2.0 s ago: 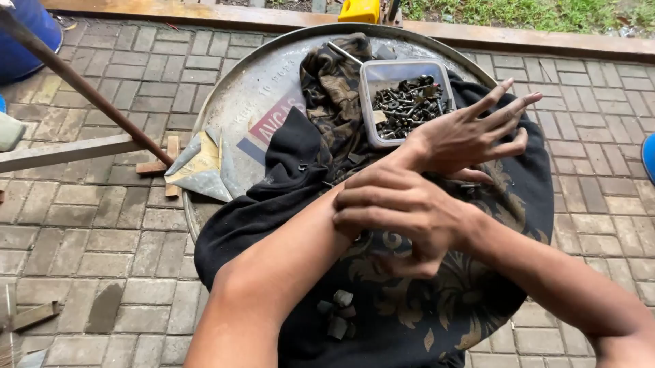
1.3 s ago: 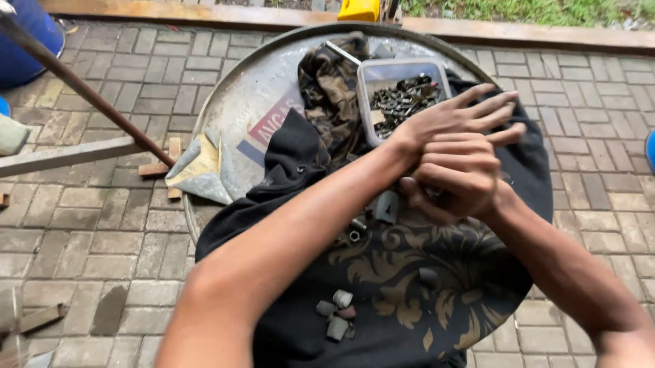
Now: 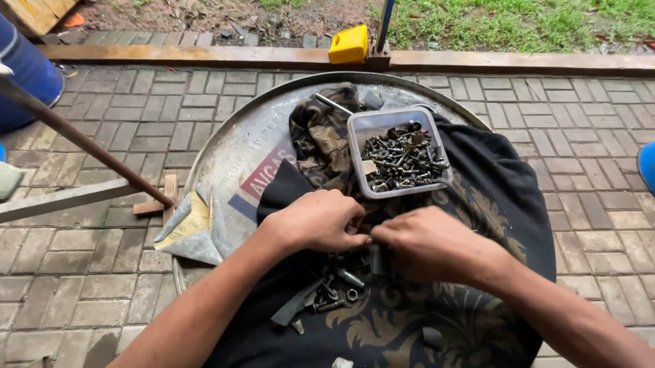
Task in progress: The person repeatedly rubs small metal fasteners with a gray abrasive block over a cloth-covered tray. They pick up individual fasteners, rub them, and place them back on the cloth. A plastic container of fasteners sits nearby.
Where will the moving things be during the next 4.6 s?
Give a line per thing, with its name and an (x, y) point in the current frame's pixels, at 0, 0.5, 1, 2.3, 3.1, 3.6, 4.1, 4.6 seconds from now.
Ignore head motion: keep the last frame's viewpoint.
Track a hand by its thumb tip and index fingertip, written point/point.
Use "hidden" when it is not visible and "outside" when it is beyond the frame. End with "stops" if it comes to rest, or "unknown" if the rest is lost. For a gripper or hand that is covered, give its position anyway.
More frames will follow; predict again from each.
left hand: (364, 236)/(343, 235) (361, 236)/(345, 235) (361, 235)/(345, 234) (367, 240)/(343, 232) (354, 222)/(346, 224) (379, 207)/(376, 207) (352, 219)/(369, 213) (354, 204)/(358, 201)
right hand: (397, 257)/(390, 246) (389, 252)/(384, 248) (385, 256)/(381, 254) (389, 264)/(385, 258) (392, 267)/(385, 255) (391, 257)/(382, 250) (393, 253)/(384, 246) (397, 248)/(374, 238)

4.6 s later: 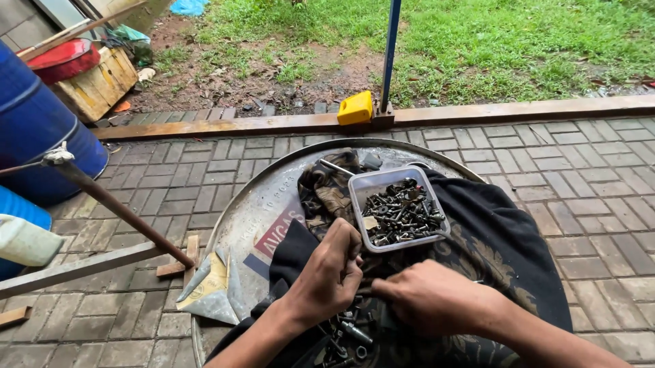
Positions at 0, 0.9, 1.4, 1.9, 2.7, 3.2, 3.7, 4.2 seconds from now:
left hand: (353, 260)/(355, 258) (350, 253)/(344, 256) (354, 252)/(343, 266) (339, 251)/(345, 256) (343, 255)/(344, 267) (337, 258)/(353, 252) (351, 256)/(354, 253) (338, 240)/(352, 236)
right hand: (400, 303)/(377, 293) (397, 308)/(388, 301) (400, 312)/(389, 306) (400, 318)/(387, 308) (396, 309)/(383, 300) (399, 307)/(391, 300) (399, 310)/(388, 304) (398, 316)/(382, 297)

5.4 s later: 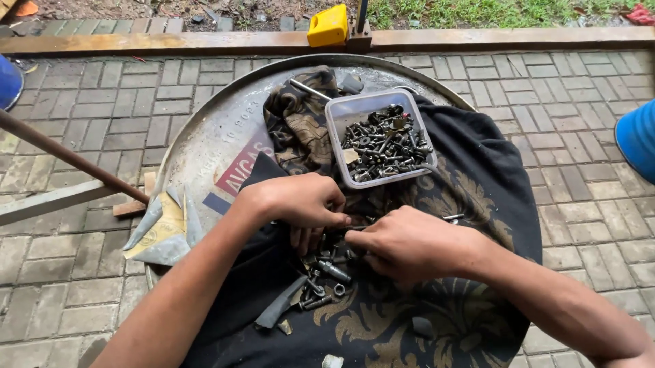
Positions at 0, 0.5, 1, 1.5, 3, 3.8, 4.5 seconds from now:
right hand: (373, 259)/(359, 247) (370, 258)/(353, 242) (373, 257)/(362, 244) (383, 253)/(374, 243) (374, 246)/(352, 223) (373, 239)/(354, 218) (377, 244)/(362, 224)

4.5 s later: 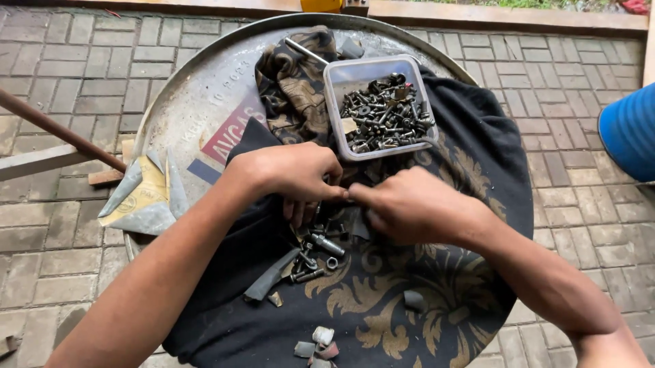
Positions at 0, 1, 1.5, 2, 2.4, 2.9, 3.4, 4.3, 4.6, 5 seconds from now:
small folded dark gray abrasive piece: hidden (367, 197) (363, 195) (358, 193) hidden hidden hidden (369, 219) (374, 174) (395, 173)
long dark metal bolt: hidden (365, 203) hidden hidden hidden hidden (367, 204) (376, 207) stops
right hand: (375, 219)/(361, 198) (383, 215)/(378, 197) (375, 217)/(367, 195) (375, 213)/(367, 194) (370, 232)/(359, 216) (376, 232)/(362, 214) (372, 236)/(361, 223) (371, 222)/(361, 221) (379, 161)/(376, 184) (397, 153)/(393, 185)

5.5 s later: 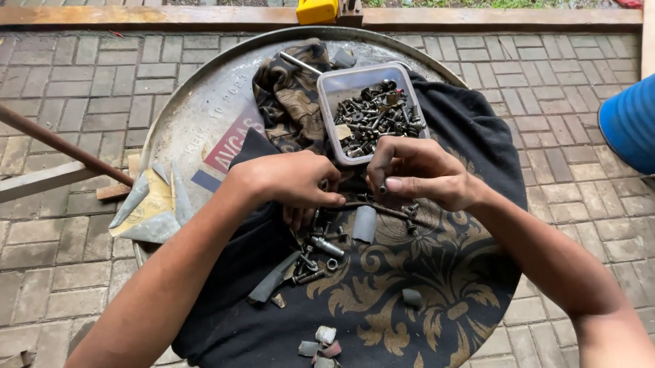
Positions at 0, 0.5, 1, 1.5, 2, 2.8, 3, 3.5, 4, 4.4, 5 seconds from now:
small folded dark gray abrasive piece: (382, 185) (341, 199) (388, 188) (385, 187) (372, 200) (367, 203) (376, 207) (371, 202) (373, 202) (379, 202) (368, 215)
left hand: (341, 212)/(329, 214) (339, 204)/(327, 214) (343, 206)/(330, 211) (338, 206)/(330, 212) (340, 208)/(328, 215) (342, 205)/(329, 213) (341, 208)/(330, 216) (341, 208)/(330, 215) (340, 206)/(330, 212) (347, 202)/(328, 202) (357, 218)/(325, 195)
right hand: (386, 181)/(379, 186) (348, 207)/(342, 206) (395, 194)/(394, 179) (391, 194)/(387, 188) (389, 214)/(376, 205) (377, 208)/(370, 206) (386, 229)/(375, 228) (382, 219)/(374, 201) (386, 212)/(375, 196) (387, 209)/(378, 206) (382, 222)/(375, 215)

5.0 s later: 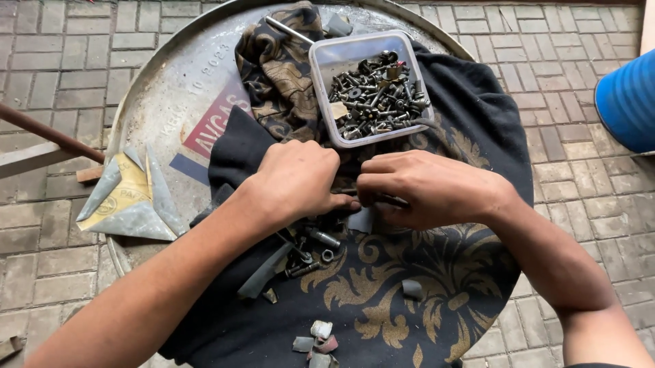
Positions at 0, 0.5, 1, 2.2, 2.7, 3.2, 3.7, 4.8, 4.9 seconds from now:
small folded dark gray abrasive piece: (366, 200) hidden hidden hidden hidden hidden hidden (352, 201) (350, 198)
left hand: (354, 202)/(319, 177) (350, 198)/(322, 179) (345, 194)/(318, 186) (337, 184)/(319, 186) stops
right hand: (382, 208)/(375, 200) (382, 212)/(369, 206) (361, 222)/(354, 220) (371, 199)/(360, 197) (371, 203)/(356, 201) (367, 212)/(352, 210) (366, 220)/(345, 216) (375, 211)/(362, 206) (377, 218)/(362, 214)

